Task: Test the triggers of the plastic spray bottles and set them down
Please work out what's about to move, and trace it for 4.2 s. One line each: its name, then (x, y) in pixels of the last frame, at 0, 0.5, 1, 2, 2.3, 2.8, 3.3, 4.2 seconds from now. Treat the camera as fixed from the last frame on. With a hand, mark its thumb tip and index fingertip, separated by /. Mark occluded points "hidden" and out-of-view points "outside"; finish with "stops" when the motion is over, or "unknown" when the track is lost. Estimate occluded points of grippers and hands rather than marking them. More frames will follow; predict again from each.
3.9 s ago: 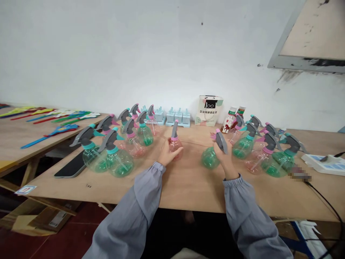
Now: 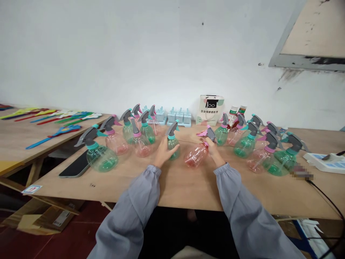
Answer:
pink spray bottle: (197, 153) (196, 151) (207, 150) (229, 147) stops
green spray bottle with teal collar: (172, 145) (172, 145) (172, 145) (173, 146) (173, 145) (194, 151) (197, 159) (196, 159)
pink spray bottle: (141, 144) (141, 144) (141, 144) (141, 144) (141, 144) (141, 144) (139, 143) (170, 147)
left hand: (178, 145)/(173, 135) (177, 145)/(173, 136) (177, 145)/(173, 135) (178, 145)/(173, 134) (179, 146)/(174, 135) (197, 162)/(190, 144) (144, 135)/(136, 133) (175, 144)/(172, 141)

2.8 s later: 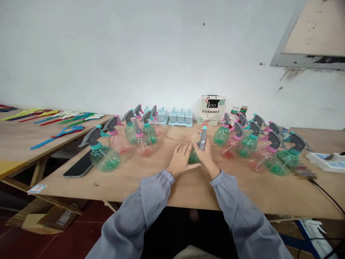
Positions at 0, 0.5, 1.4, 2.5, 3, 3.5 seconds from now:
green spray bottle with teal collar: (196, 151) (199, 159) (199, 159) (203, 159) (247, 164) (245, 159)
pink spray bottle: (143, 144) (142, 143) (174, 146) stops
left hand: (199, 162)/(192, 144) (147, 135)/(138, 133) (177, 144)/(174, 141) stops
right hand: (193, 141)/(198, 131) (202, 143)/(199, 135) (204, 145)/(205, 139) (203, 142)/(206, 139) (250, 144)/(255, 149) unknown

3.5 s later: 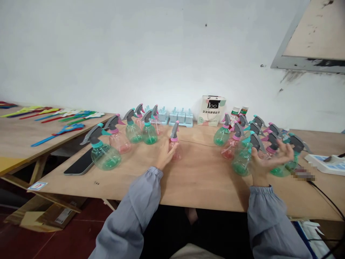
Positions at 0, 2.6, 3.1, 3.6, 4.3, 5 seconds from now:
pink spray bottle: (174, 146) (190, 155) (191, 153) (199, 147) (206, 143) (209, 132)
green spray bottle with teal collar: (150, 131) (170, 145) stops
left hand: (175, 143)/(175, 141) (175, 146)/(167, 138) stops

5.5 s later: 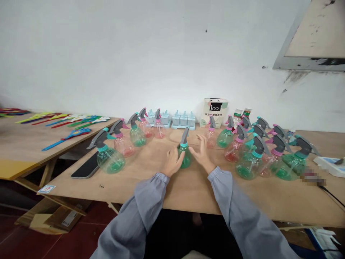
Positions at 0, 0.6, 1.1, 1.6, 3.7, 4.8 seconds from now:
green spray bottle with teal collar: (184, 153) (199, 157) (200, 164) (202, 163) (219, 150) (216, 147)
pink spray bottle: (159, 127) (159, 127) (165, 129) (173, 146) (168, 148) (176, 153)
left hand: (183, 152)/(182, 144) (164, 128)/(151, 123) (166, 132)/(160, 127) (172, 148)/(165, 141) (172, 148)/(166, 141) (186, 164)/(180, 151)
right hand: (189, 147)/(196, 134) (195, 144)/(196, 136) (202, 144)/(195, 138) (208, 145)/(204, 142) (224, 131)/(225, 139) (174, 147)/(184, 129)

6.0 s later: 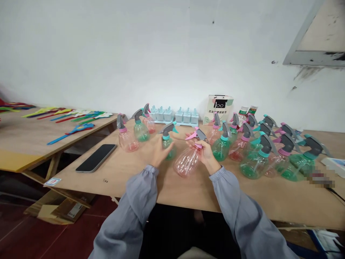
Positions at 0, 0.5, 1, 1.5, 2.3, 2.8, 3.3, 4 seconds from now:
pink spray bottle: (188, 158) (192, 156) (191, 155) (191, 158) (209, 161) (231, 161) stops
green spray bottle with teal collar: (168, 145) (176, 143) (176, 142) (176, 143) (176, 144) (176, 145) (178, 146) (187, 153)
left hand: (173, 141)/(168, 138) (183, 148)/(174, 134) (182, 147)/(174, 135) (182, 147)/(174, 136) (182, 148)/(174, 136) (182, 147)/(174, 136) (180, 148)/(176, 138) (143, 136)/(136, 133)
right hand: (195, 142)/(190, 134) (202, 142)/(201, 138) (201, 142)/(198, 137) (201, 142)/(200, 139) (215, 144)/(215, 139) (230, 144)/(244, 138) (218, 164)/(229, 152) (183, 138)/(182, 131)

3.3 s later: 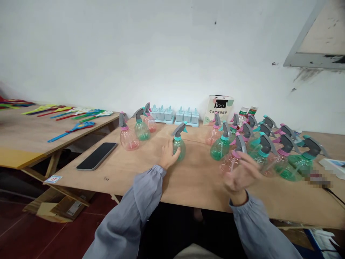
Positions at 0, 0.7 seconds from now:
green spray bottle with teal collar: (178, 145) (188, 152)
left hand: (180, 147)/(176, 138) (144, 135)/(137, 132)
right hand: (218, 163)/(229, 152) (183, 138)/(182, 131)

